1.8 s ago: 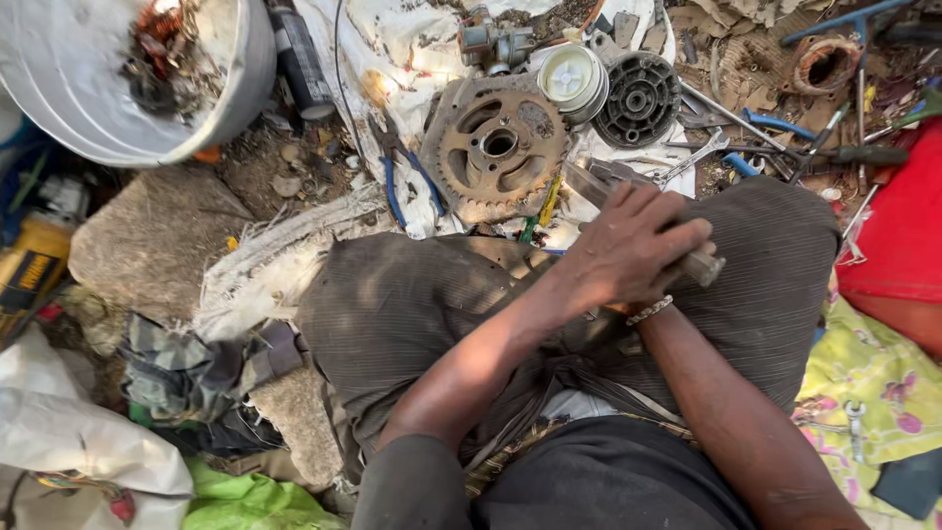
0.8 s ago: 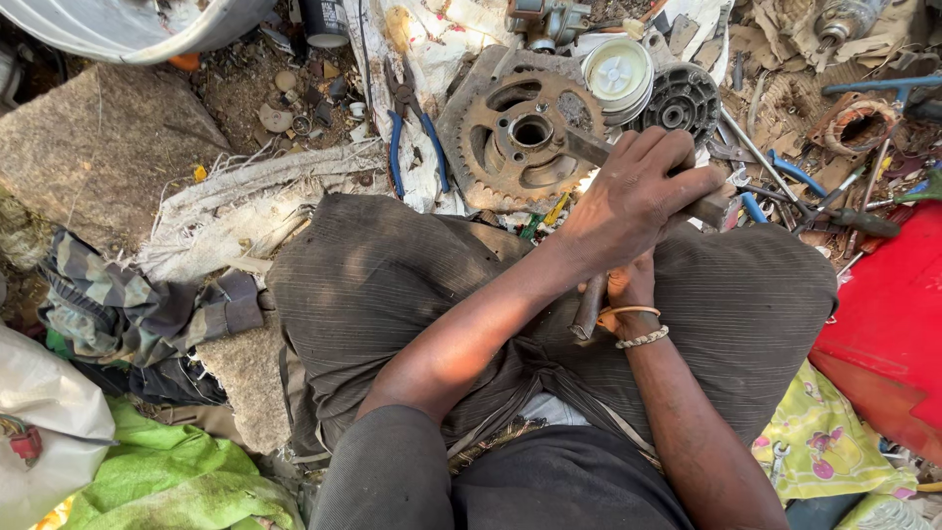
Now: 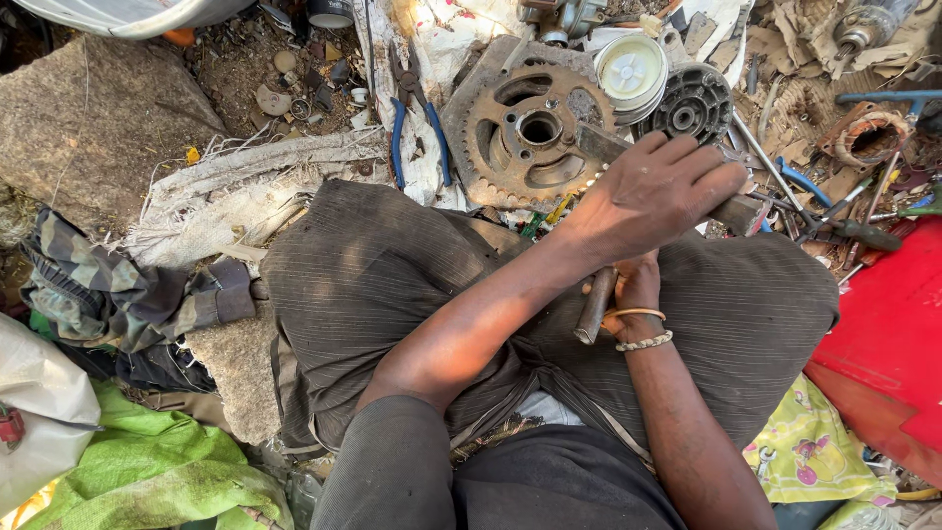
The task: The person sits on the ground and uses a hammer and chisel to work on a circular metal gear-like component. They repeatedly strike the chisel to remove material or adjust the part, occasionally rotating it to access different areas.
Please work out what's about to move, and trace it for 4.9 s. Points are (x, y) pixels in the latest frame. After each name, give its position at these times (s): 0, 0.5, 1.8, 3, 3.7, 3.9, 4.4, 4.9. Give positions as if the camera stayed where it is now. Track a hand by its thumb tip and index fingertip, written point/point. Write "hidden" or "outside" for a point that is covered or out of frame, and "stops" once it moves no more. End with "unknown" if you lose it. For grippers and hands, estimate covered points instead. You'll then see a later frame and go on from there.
metal-handled hammer: (606, 275) (602, 277) (605, 275) (621, 272) (841, 305) outside (827, 399) (884, 391)
left hand: (721, 194)/(736, 177) (717, 208)/(747, 182) (715, 206)/(728, 198) (734, 177)/(749, 155) (729, 183)/(718, 163) (732, 179)/(726, 154) (707, 207)/(719, 196) (721, 204)/(724, 185)
right hand: (617, 253)/(621, 231) (615, 238)/(597, 241) (607, 242)/(597, 242) (639, 230)/(623, 236) (759, 317)/(780, 294) (737, 318)/(761, 296) (734, 372)/(757, 360) (824, 357)/(841, 367)

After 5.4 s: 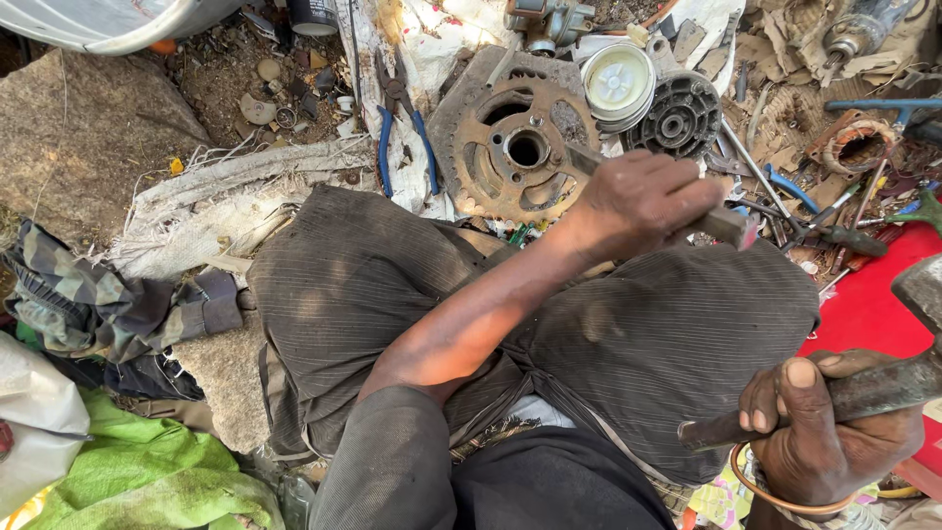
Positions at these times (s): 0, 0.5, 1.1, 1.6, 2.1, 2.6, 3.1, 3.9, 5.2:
flat steel chisel: (656, 194) (653, 198) (652, 190) (661, 191) (652, 194) (644, 195) (641, 192) (631, 197) (650, 179)
metal-handled hammer: (861, 393) (824, 375) (838, 408) outside outside (905, 412) (833, 415) (919, 457) (814, 356)
left hand: (719, 205)/(713, 189) (711, 209)/(712, 185) (703, 217)/(699, 206) (711, 201)/(709, 188) (697, 206)/(692, 198) (687, 215)/(681, 207) (683, 218)/(679, 210) (687, 223)/(669, 205) (694, 187)/(688, 176)
right hand: (803, 361)/(827, 366) (761, 344)/(782, 352) (725, 345)/(749, 339) (710, 334)/(731, 329) (704, 338)/(720, 333) (697, 335)/(713, 329) (702, 343)/(716, 339) (707, 341)/(719, 337) (718, 340)/(726, 337)

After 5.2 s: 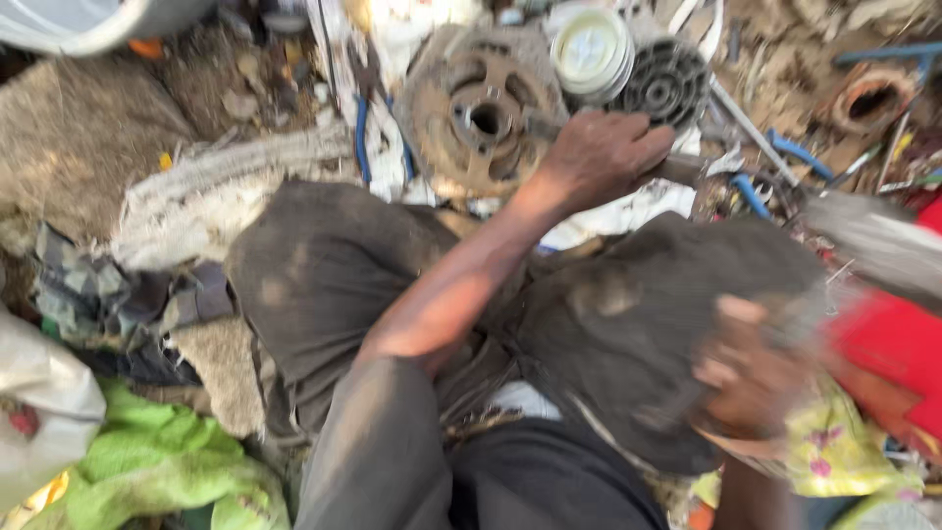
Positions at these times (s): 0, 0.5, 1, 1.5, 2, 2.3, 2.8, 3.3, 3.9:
flat steel chisel: (612, 149) (608, 139) (606, 139) (364, 92) (419, 98) (404, 79) (612, 190) (604, 184) (609, 183)
metal-handled hammer: (787, 324) (740, 298) (725, 284) (589, 259) (584, 277) (584, 277) (596, 274) stops
rusty round sprocket: (483, 121) (483, 121) (483, 121) (483, 121) (503, 122) stops
left hand: (660, 154)/(651, 142) (662, 147)/(654, 136) (662, 155)/(646, 143) (407, 80)/(397, 101) (439, 112)/(420, 138) (438, 82)/(426, 102) (661, 214)/(660, 191) (651, 203)/(637, 183) (652, 189)/(632, 178)
right hand: (687, 312)/(696, 309) (701, 306)/(707, 306) (690, 266)/(699, 279) (569, 229)/(570, 242) (554, 162)/(557, 153) (584, 217)/(592, 213) (580, 251)/(583, 245) (573, 252)/(580, 231) (585, 228)/(580, 220)

